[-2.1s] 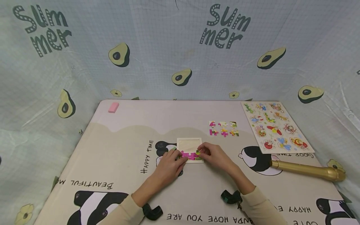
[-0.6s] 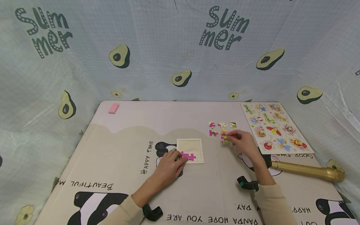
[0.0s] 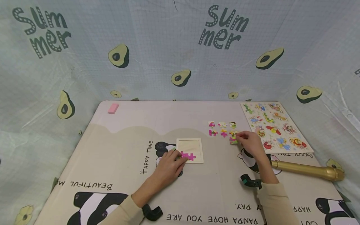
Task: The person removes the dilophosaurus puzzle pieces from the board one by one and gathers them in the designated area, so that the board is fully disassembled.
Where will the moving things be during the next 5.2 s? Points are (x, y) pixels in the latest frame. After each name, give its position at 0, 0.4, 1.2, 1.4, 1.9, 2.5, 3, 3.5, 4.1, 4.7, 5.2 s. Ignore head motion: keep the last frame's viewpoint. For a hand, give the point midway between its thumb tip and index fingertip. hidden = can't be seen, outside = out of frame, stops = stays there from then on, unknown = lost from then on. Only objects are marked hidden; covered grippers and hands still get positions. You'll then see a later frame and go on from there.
right hand: (234, 137) (236, 139) (236, 140) (236, 139) (228, 135) (212, 139) (199, 148) (190, 155) stops

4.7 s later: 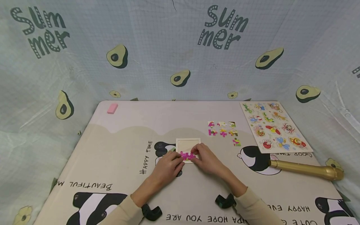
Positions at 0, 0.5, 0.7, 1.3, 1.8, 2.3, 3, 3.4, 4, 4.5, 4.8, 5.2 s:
mostly pink puzzle piece: (191, 156) (190, 156) (190, 156) (195, 151) (206, 145) (215, 140) (224, 140) (225, 141) stops
right hand: (189, 156) (190, 155) (190, 155) (196, 148) (207, 142) (216, 138) (226, 136) (226, 138) (225, 141) (225, 140) (221, 136) (207, 133)

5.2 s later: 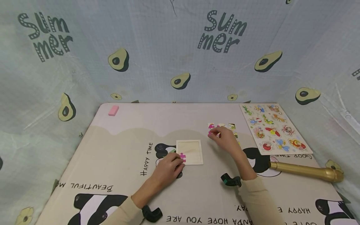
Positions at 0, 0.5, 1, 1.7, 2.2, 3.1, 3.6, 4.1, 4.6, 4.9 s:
pink puzzle piece with green corner: (183, 157) (183, 157) (183, 157) (182, 157) (182, 157) (182, 157) (187, 152) (198, 144) (209, 139) (212, 140)
right hand: (207, 134) (193, 141) (184, 150) (181, 158) (181, 157) (180, 154) (186, 148) (198, 140) (209, 136) (212, 137)

